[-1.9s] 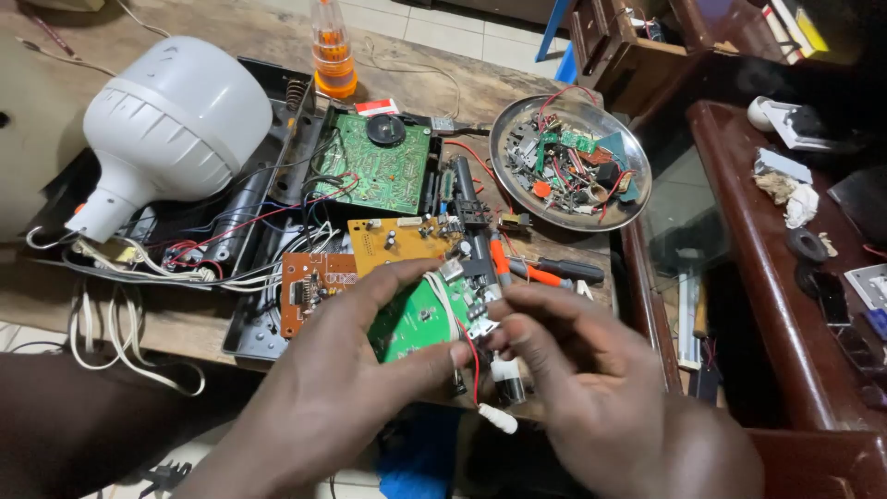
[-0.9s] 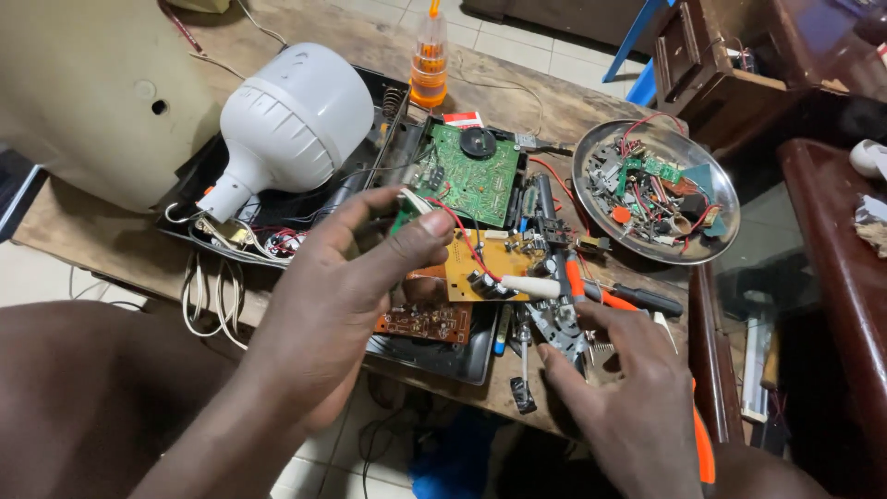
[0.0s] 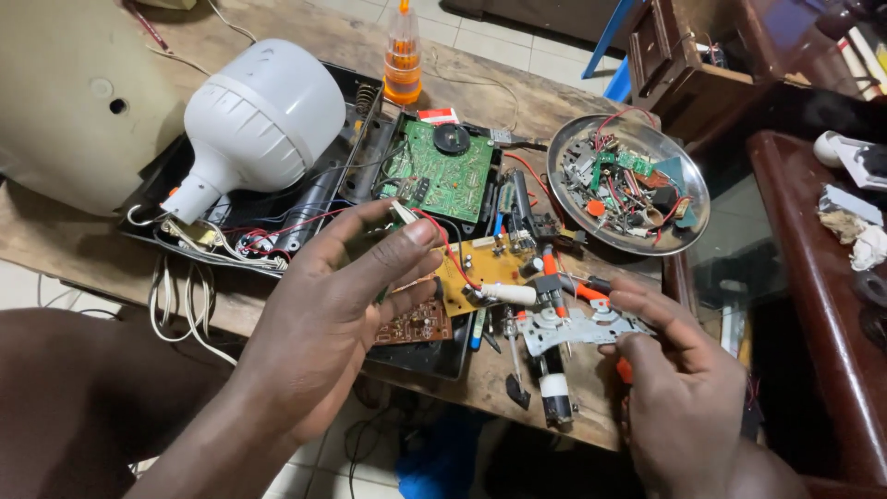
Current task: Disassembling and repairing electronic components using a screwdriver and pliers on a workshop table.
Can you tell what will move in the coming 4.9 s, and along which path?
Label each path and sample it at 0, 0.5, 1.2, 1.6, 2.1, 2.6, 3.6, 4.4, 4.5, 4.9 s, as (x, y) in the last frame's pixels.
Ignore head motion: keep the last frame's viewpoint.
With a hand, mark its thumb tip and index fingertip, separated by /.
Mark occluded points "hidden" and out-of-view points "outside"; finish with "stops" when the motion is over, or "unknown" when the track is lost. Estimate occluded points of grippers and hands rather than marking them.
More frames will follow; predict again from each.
small green circuit board with wires: (394, 256) (434, 252) (430, 259) (430, 259) (430, 259) (430, 259) (430, 259) hidden hidden hidden
gray metal mechanism plate: (582, 328) (584, 317) (550, 312) (547, 317) (546, 316) (527, 314) (435, 266) (439, 277) (437, 272) (444, 279)
clear-handled screwdriver: (511, 340) (511, 340) (511, 340) (511, 340) (511, 340) (511, 340) (511, 340) (523, 335) (521, 332) (531, 349)
left hand: (418, 232)/(409, 205) (459, 269)/(411, 201) (503, 313)/(501, 280) (505, 324)/(508, 299) (508, 325)/(510, 304) (521, 331)/(517, 289) (469, 285)/(418, 220) (471, 277)/(433, 283) (468, 277)/(451, 269) (477, 282)/(460, 289)
right hand: (629, 340)/(609, 303) (638, 334)/(630, 300) (589, 335)/(596, 305) (588, 340)/(598, 314) (588, 340)/(599, 316) (569, 351)/(568, 318) (510, 377)/(526, 357) (503, 369)/(534, 373) (505, 364)/(527, 390) (530, 384)/(549, 400)

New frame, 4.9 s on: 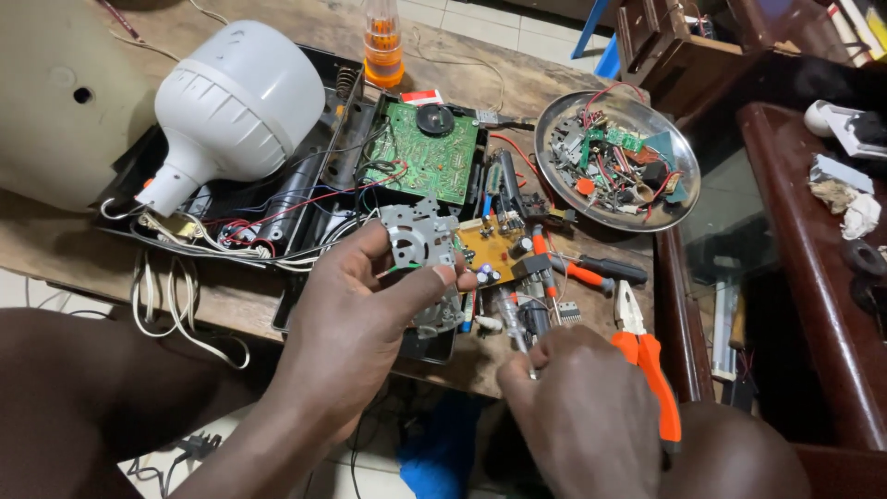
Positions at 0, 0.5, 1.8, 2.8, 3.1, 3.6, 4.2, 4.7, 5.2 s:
gray metal mechanism plate: (425, 261) (432, 273) (418, 248) (423, 246) (424, 247) (430, 235) stops
clear-handled screwdriver: (513, 326) (556, 303) (499, 306) (517, 321) (534, 329) (511, 315) (522, 316) (523, 293) (506, 293)
left hand: (459, 262)/(443, 270) (445, 254)/(417, 284) (442, 260)/(401, 195) (465, 272)/(456, 232) (465, 273)/(466, 246) (447, 258)/(439, 220) (454, 258)/(460, 227) (476, 273)/(467, 231) (468, 270)/(464, 232)
right hand: (520, 365)/(540, 380) (621, 290)/(619, 299) (482, 327)/(484, 280) (484, 328)/(490, 289) (482, 332)/(486, 295) (493, 328)/(498, 304) (497, 328)/(498, 305) (502, 320)/(496, 316) (493, 326)/(488, 306)

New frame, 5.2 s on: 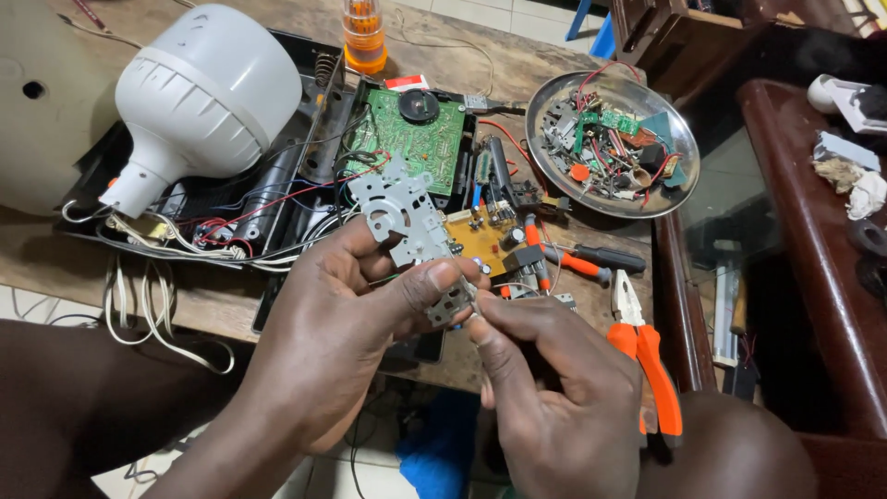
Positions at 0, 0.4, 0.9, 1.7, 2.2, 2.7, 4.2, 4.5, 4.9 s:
gray metal mechanism plate: (413, 233) (402, 239) (462, 240) (474, 247) (467, 225) (485, 238) (486, 243) (488, 242) (493, 242)
clear-handled screwdriver: (477, 305) (492, 302) (517, 339) (541, 360) (499, 295) (498, 307) (501, 306) (498, 306) (485, 311)
left hand: (453, 267)/(449, 225) (421, 249)/(432, 257) (468, 299)/(502, 270) (475, 302)/(500, 271) (461, 290)/(459, 208) (476, 310)/(480, 211) (474, 310)/(473, 216) (478, 310)/(471, 218) (481, 307)/(469, 222)
right hand: (481, 326)/(476, 304) (495, 314)/(493, 288) (487, 320)/(486, 287) (485, 317)/(488, 311) (509, 322)/(499, 268) (502, 316)/(494, 305) (503, 319)/(491, 317) (503, 316)/(500, 344) (494, 319)/(498, 377)

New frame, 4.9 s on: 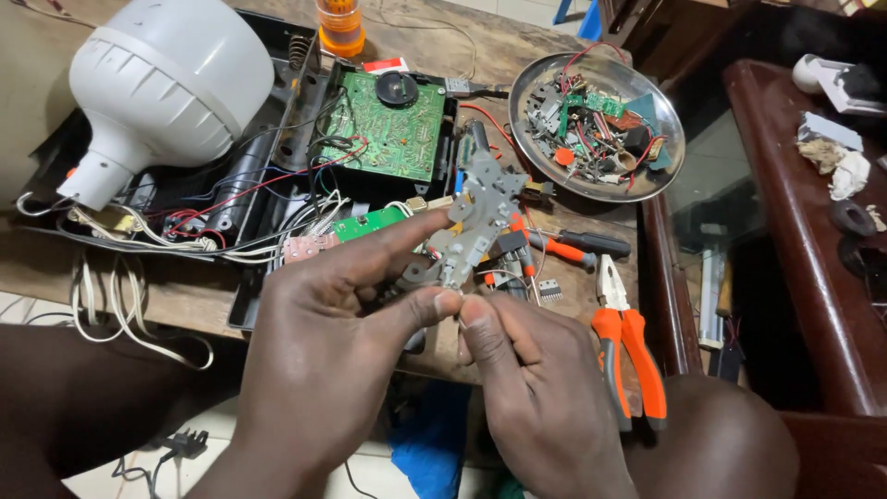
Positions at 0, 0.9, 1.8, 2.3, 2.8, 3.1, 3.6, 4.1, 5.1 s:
gray metal mechanism plate: (468, 226) (450, 211) (484, 256) (482, 265) (460, 265) (438, 259) (439, 255) (420, 219) (445, 294)
clear-handled screwdriver: (463, 298) (528, 319) (535, 326) (531, 326) (560, 318) (556, 271) (513, 270) (497, 274) (551, 288)
left hand: (457, 294)/(444, 206) (439, 278)/(435, 211) (460, 299)/(468, 268) (464, 299)/(493, 271) (448, 291)/(486, 287) (402, 256)/(482, 273) (406, 240)/(469, 274) (383, 227)/(463, 207) (438, 283)/(435, 270)
right hand: (472, 306)/(478, 365) (489, 293)/(479, 298) (495, 304)/(500, 330) (495, 311)/(494, 329) (499, 296)/(490, 289) (555, 287)/(515, 230) (512, 291)/(501, 247) (497, 304)/(506, 275) (513, 300)/(531, 250)

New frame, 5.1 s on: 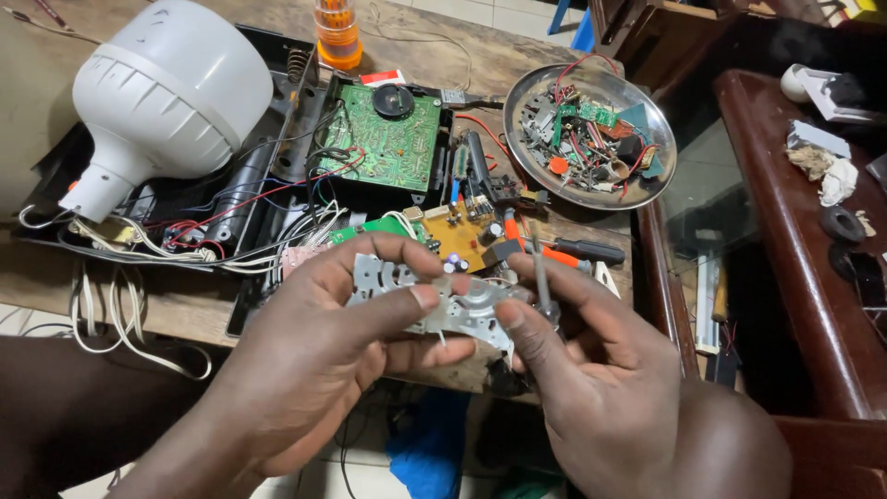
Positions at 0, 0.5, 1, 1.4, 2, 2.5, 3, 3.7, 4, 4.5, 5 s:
gray metal mechanism plate: (441, 301) (388, 247) (418, 258) (413, 264) (407, 268) (419, 259) (456, 307) (469, 320) (465, 331) (469, 289) (423, 260)
clear-handled screwdriver: (545, 294) (456, 304) (452, 297) (445, 302) (446, 299) (531, 307) (561, 284) (531, 281) (548, 303) (557, 319) (558, 275)
left hand: (434, 290)/(430, 278) (387, 239)/(373, 187) (420, 264)/(428, 239) (419, 276)/(420, 253) (420, 272)/(421, 248) (424, 263)/(421, 232) (452, 283)/(461, 276) (401, 242)/(457, 273) (398, 234)/(440, 285) (414, 252)/(425, 258) (407, 254)/(391, 248)
right hand: (507, 307)/(525, 257) (449, 328)/(449, 278) (460, 325)/(444, 279) (455, 330)/(436, 299) (455, 326)/(442, 299) (492, 308)/(495, 273) (532, 290)/(513, 286) (522, 303)/(491, 328) (520, 329)/(489, 328) (588, 280)/(504, 279) (535, 284)/(495, 282)

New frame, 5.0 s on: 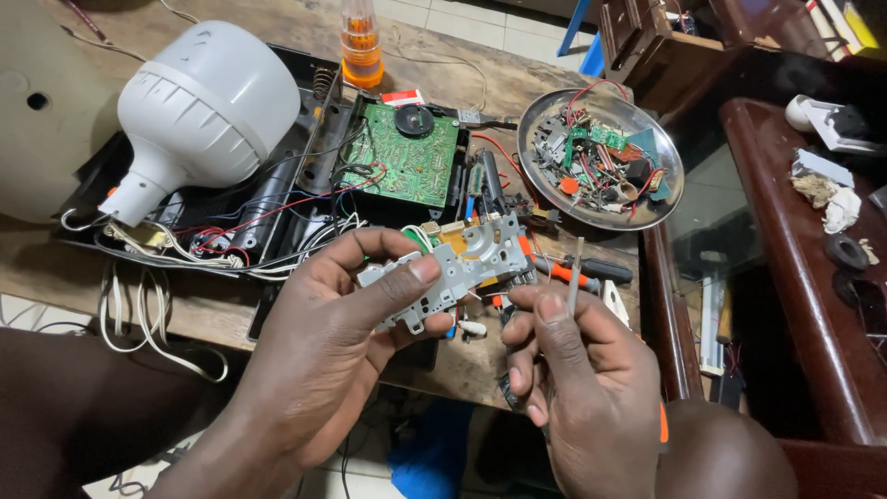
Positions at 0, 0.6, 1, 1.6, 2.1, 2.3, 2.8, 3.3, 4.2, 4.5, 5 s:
gray metal mechanism plate: (446, 273) (428, 261) (436, 262) (445, 266) (434, 232) (437, 235) (462, 272) (471, 279) (385, 232) (386, 235) (388, 240)
clear-handled screwdriver: (572, 291) (574, 297) (566, 296) (565, 294) (558, 301) (549, 304) (566, 312) (570, 309) (573, 302) (559, 305) (554, 310)
left hand: (432, 267)/(416, 260) (425, 265)/(391, 257) (425, 268)/(399, 243) (428, 262)/(410, 250) (400, 252)/(435, 218) (401, 248)/(428, 230) (421, 257)/(494, 265) (428, 256)/(526, 321) (344, 208)/(424, 206) (349, 209)/(424, 209) (354, 210)/(425, 216)
right hand: (550, 300)/(511, 296) (544, 301)/(511, 297) (537, 303)/(505, 304) (540, 301)/(506, 304) (537, 308)/(503, 294) (523, 315)/(491, 295) (517, 320)/(510, 286) (529, 315)/(510, 284) (565, 298)/(574, 296) (551, 304)/(552, 294) (546, 307)/(538, 286)

